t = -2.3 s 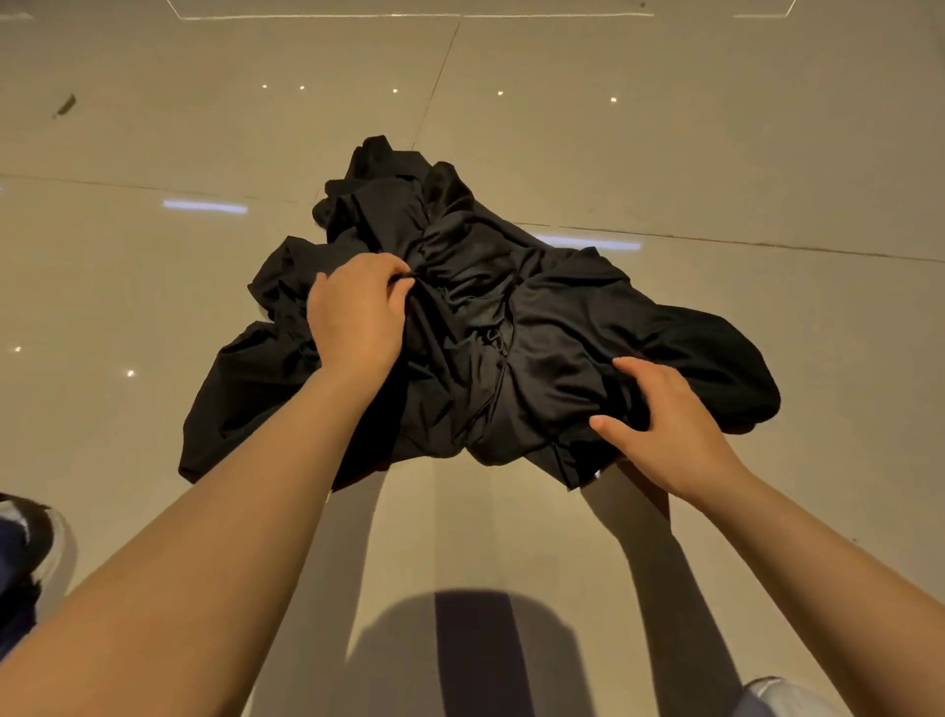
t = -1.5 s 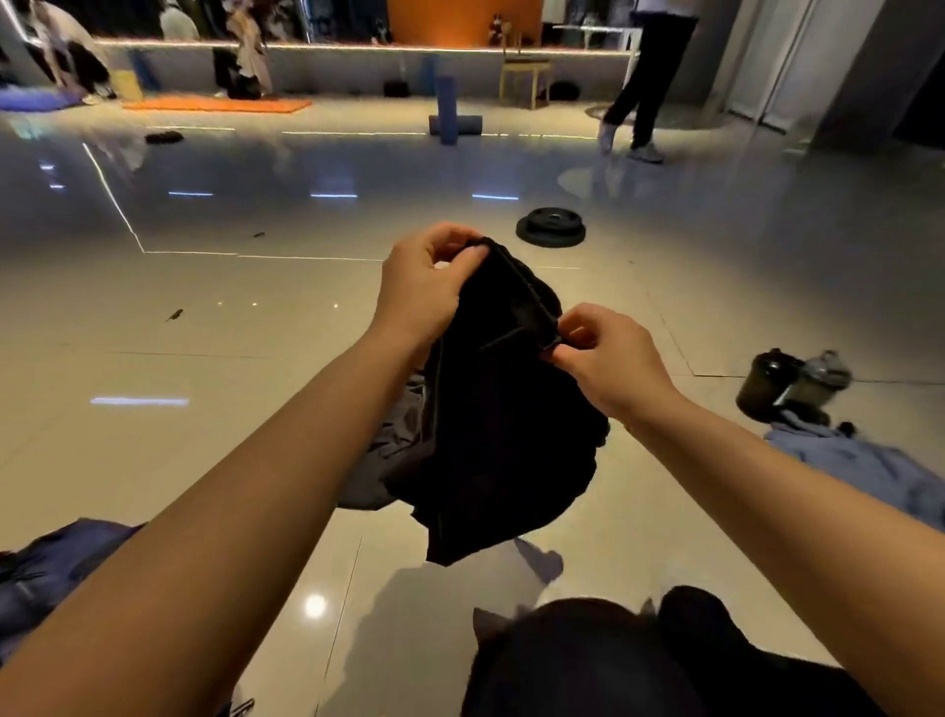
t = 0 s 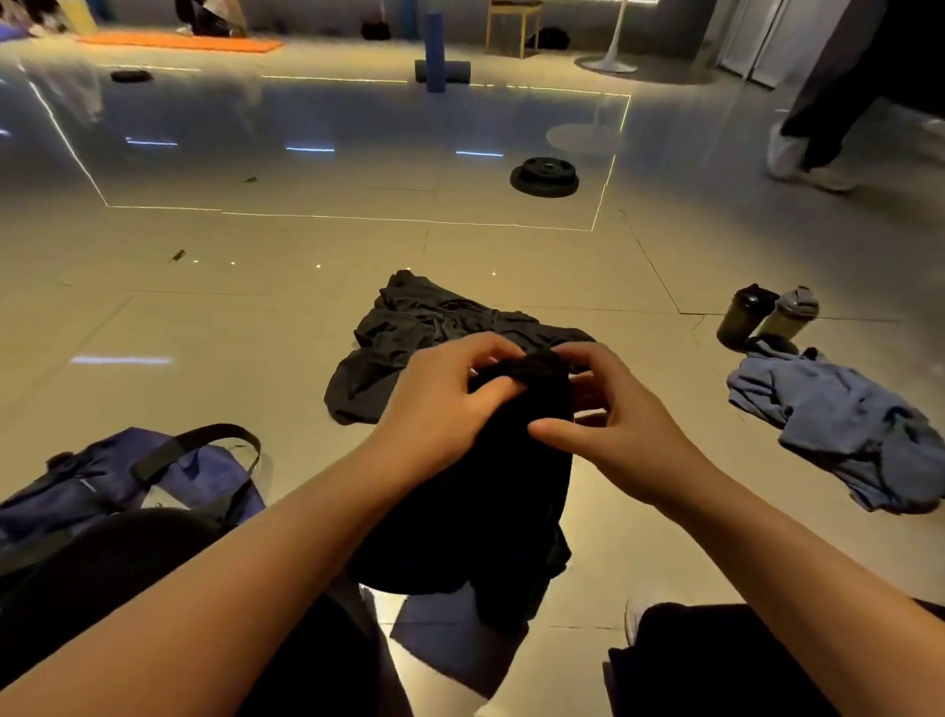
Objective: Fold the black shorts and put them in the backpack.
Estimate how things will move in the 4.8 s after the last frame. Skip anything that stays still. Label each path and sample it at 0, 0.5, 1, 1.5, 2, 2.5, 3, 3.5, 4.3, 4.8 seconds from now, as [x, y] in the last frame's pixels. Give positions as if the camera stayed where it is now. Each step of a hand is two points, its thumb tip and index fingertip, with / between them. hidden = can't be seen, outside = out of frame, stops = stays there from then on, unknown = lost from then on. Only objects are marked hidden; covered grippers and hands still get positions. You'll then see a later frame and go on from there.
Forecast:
black shorts: [475, 495] [501, 513] [528, 497] [561, 480] [498, 477] [547, 485] [557, 489] [540, 508] [558, 493] [572, 484]
left hand: [521, 376]/[538, 360] [474, 405]/[487, 384] [416, 368]/[420, 378] [439, 357]/[449, 377] [339, 322]/[345, 323] [437, 359]/[446, 369] [488, 407]/[490, 389] [462, 570]/[476, 517] [440, 493]/[441, 498] [462, 487]/[466, 482]
right hand: [530, 419]/[539, 359] [557, 450]/[556, 429] [641, 462]/[639, 450] [689, 372]/[677, 380] [689, 487]/[672, 475] [725, 381]/[720, 380] [658, 440]/[665, 429] [613, 564]/[604, 518] [555, 518]/[544, 519] [562, 511]/[566, 501]

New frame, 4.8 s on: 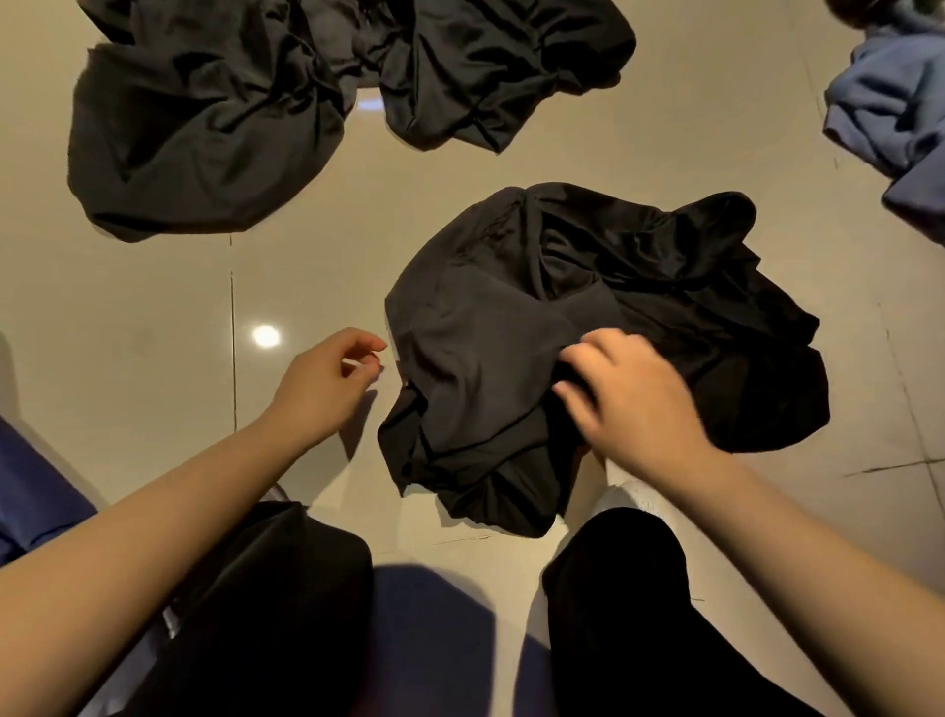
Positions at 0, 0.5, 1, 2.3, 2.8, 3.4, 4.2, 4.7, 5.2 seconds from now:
black shorts: [583, 333] [596, 339] [501, 380] [542, 372] [555, 359] [521, 360] [527, 396] [509, 394] [502, 388]
left hand: [379, 354]/[387, 341] [439, 407]/[446, 391] [194, 410]/[223, 379] [342, 402]/[363, 388] [333, 312]/[314, 298] [294, 318]/[327, 314] [404, 387]/[389, 330] [304, 425]/[334, 410] [343, 306]/[346, 285]
right hand: [565, 385]/[571, 361] [541, 424]/[530, 421] [520, 471]/[506, 473] [528, 343]/[532, 367] [482, 319]/[498, 281] [494, 383]/[500, 387] [452, 331]/[444, 302] [496, 271]/[492, 281] [512, 288]/[516, 261]

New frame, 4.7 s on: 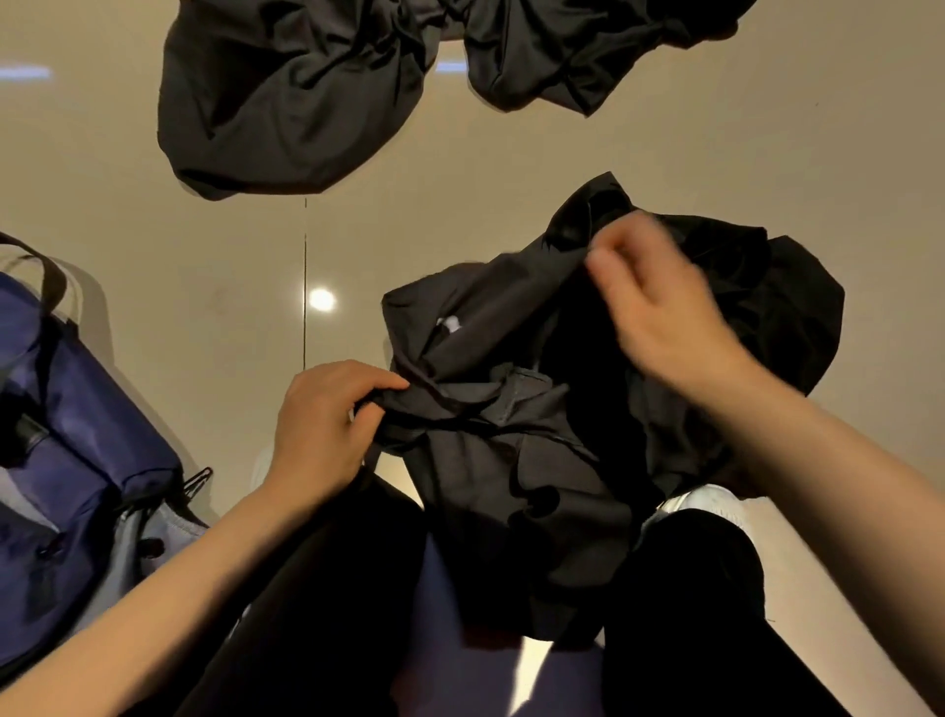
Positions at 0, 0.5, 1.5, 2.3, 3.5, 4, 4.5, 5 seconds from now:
black shorts: [591, 384] [582, 376] [587, 370] [566, 302] [632, 318] [560, 348] [520, 352] [529, 354]
left hand: [373, 396]/[402, 383] [421, 277]/[424, 255] [431, 300]/[469, 276] [354, 155]/[358, 147] [481, 323]/[488, 298] [449, 327]/[463, 330] [400, 286]/[407, 290] [409, 360]/[405, 336]
right hand: [591, 247]/[586, 259] [604, 268]/[609, 238] [563, 454]/[546, 391] [738, 370]/[698, 375] [579, 400]/[565, 355] [602, 344]/[603, 349] [507, 412]/[525, 360] [596, 325]/[582, 290]

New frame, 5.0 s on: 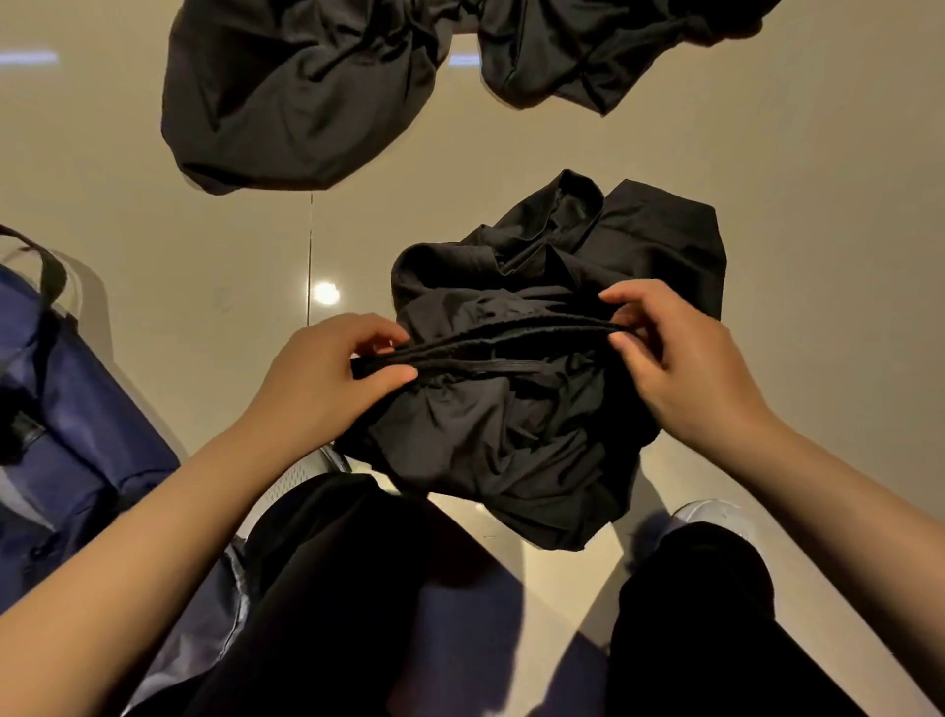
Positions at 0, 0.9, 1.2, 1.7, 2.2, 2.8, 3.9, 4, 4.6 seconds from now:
black shorts: [539, 362] [667, 368] hidden hidden hidden hidden hidden hidden [570, 372]
left hand: [414, 365]/[411, 341] [227, 252]/[225, 97] unknown
right hand: [609, 334]/[595, 297] outside unknown

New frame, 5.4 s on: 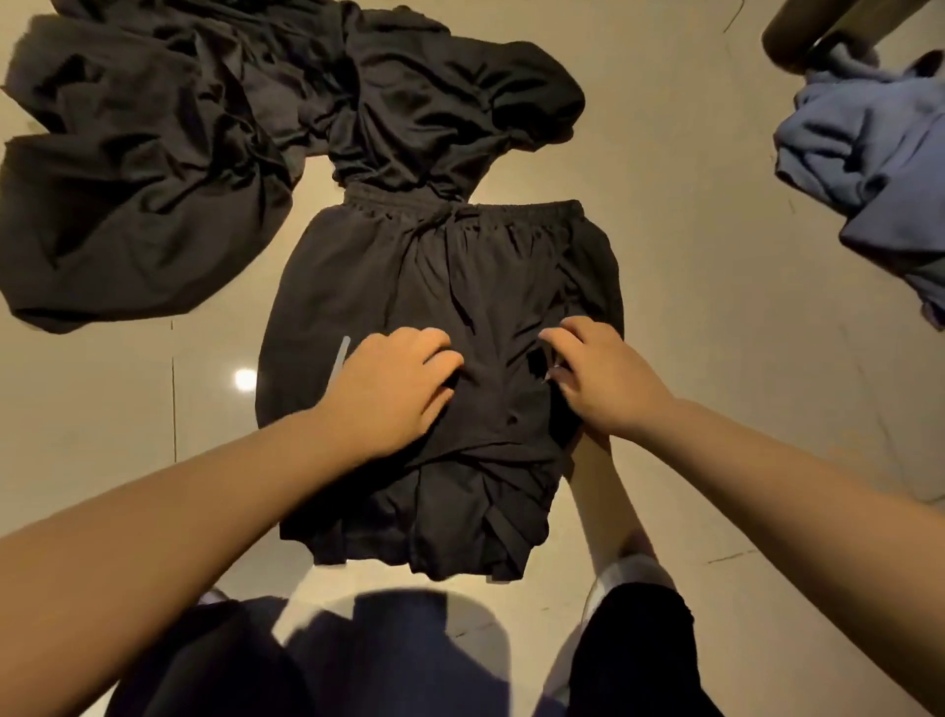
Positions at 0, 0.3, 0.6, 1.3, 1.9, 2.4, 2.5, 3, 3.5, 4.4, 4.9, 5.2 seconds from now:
black shorts: [443, 377] [440, 373] [455, 373] [454, 369] [452, 371] [470, 371] [469, 377] [473, 382] [475, 372] [475, 383] [473, 380] [478, 388]
left hand: [448, 392]/[448, 362] [496, 492]/[525, 476] [392, 539]/[389, 550] [340, 519]/[352, 458] [454, 529]/[474, 524] [462, 516]/[508, 481] [537, 526]/[607, 498] [448, 528]/[475, 516] [517, 476]/[535, 472] [327, 575]/[320, 503] [316, 461]/[316, 468] [337, 347]/[328, 381]
right hand: [552, 369]/[545, 330] [561, 443]/[550, 403] [630, 410]/[609, 389] [693, 491]/[683, 466] [637, 469]/[629, 451] [649, 473]/[646, 438] [615, 491]/[619, 455] [643, 426]/[637, 419] [660, 491]/[657, 451] [511, 565]/[483, 518] [514, 542]/[482, 519] [528, 405]/[525, 408]

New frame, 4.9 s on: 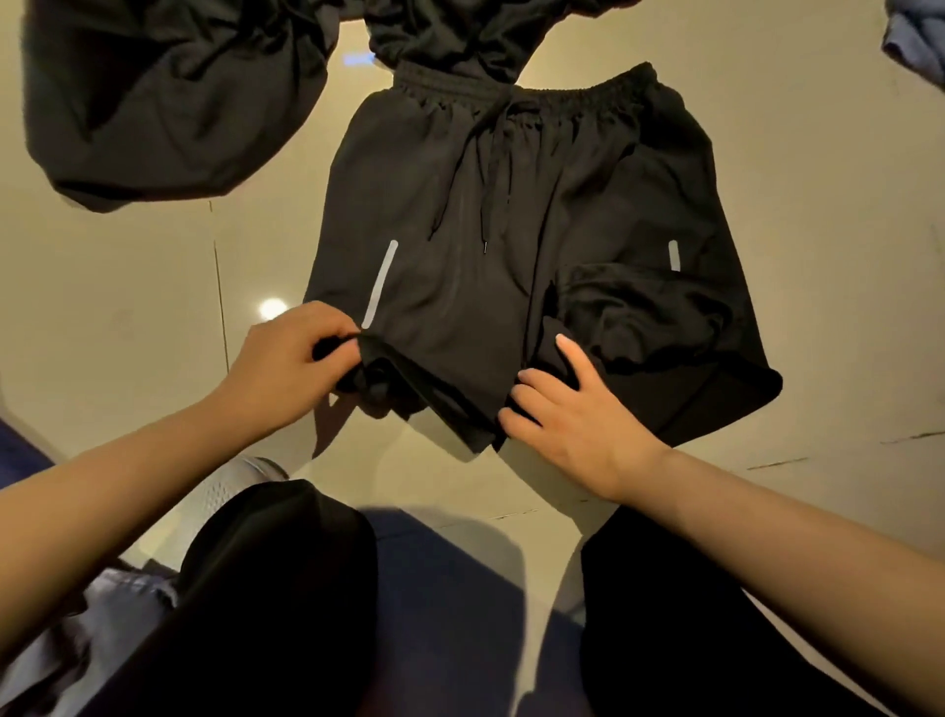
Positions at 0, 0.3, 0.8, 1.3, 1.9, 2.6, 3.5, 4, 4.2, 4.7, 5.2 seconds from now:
black shorts: [524, 266] [533, 268] [541, 248] [544, 246] [536, 246] [500, 268] [504, 265] [491, 259] [496, 261] [499, 256] [507, 258]
left hand: [365, 336]/[363, 350] [384, 221]/[374, 259] [379, 324]/[387, 262] [379, 253]/[367, 252] [296, 307]/[302, 296] [253, 308]/[246, 295] [237, 293]/[237, 292] [233, 329]/[225, 343] [229, 350]/[222, 342] [253, 329]/[243, 331] [369, 326]/[366, 289]
right hand: [557, 437]/[525, 413] [587, 285]/[584, 289] [490, 384]/[470, 370] [486, 359]/[481, 358] [562, 408]/[540, 335] [523, 346]/[504, 308] [557, 357]/[516, 328] [549, 328]/[540, 339] [503, 358]/[514, 363] [552, 290]/[575, 318] [554, 442]/[577, 335]

